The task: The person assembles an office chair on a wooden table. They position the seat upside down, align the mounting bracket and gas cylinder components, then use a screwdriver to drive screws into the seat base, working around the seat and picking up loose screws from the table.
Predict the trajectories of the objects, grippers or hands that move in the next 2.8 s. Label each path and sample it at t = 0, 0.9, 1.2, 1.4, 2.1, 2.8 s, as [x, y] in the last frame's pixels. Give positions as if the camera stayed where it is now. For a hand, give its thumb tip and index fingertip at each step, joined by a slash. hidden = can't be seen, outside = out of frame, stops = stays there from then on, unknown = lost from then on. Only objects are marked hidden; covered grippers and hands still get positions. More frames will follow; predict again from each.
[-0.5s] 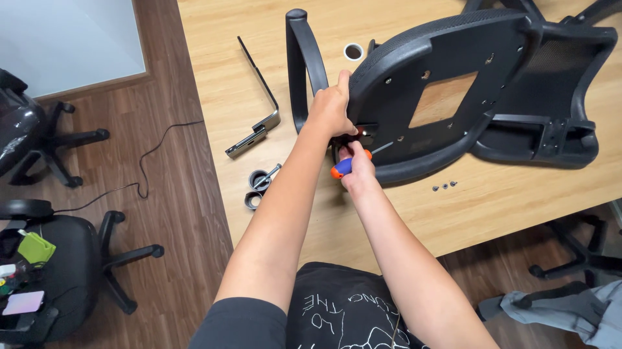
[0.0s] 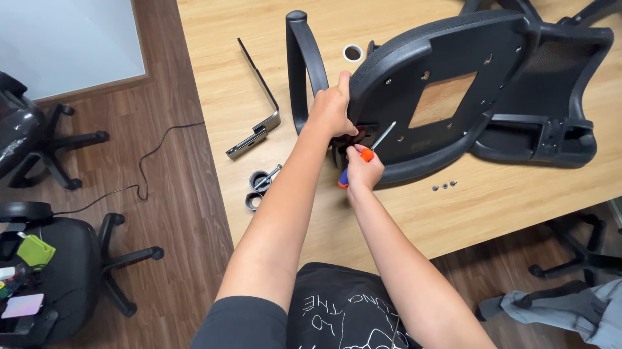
orange and blue screwdriver: [367, 155] [428, 190] [442, 201] [441, 200] [463, 114] [407, 45]
right hand: [350, 147]/[354, 147] [413, 178]/[414, 177] [428, 193]/[433, 194] [428, 195]/[433, 196] [441, 111]/[458, 88] [397, 72]/[396, 37]

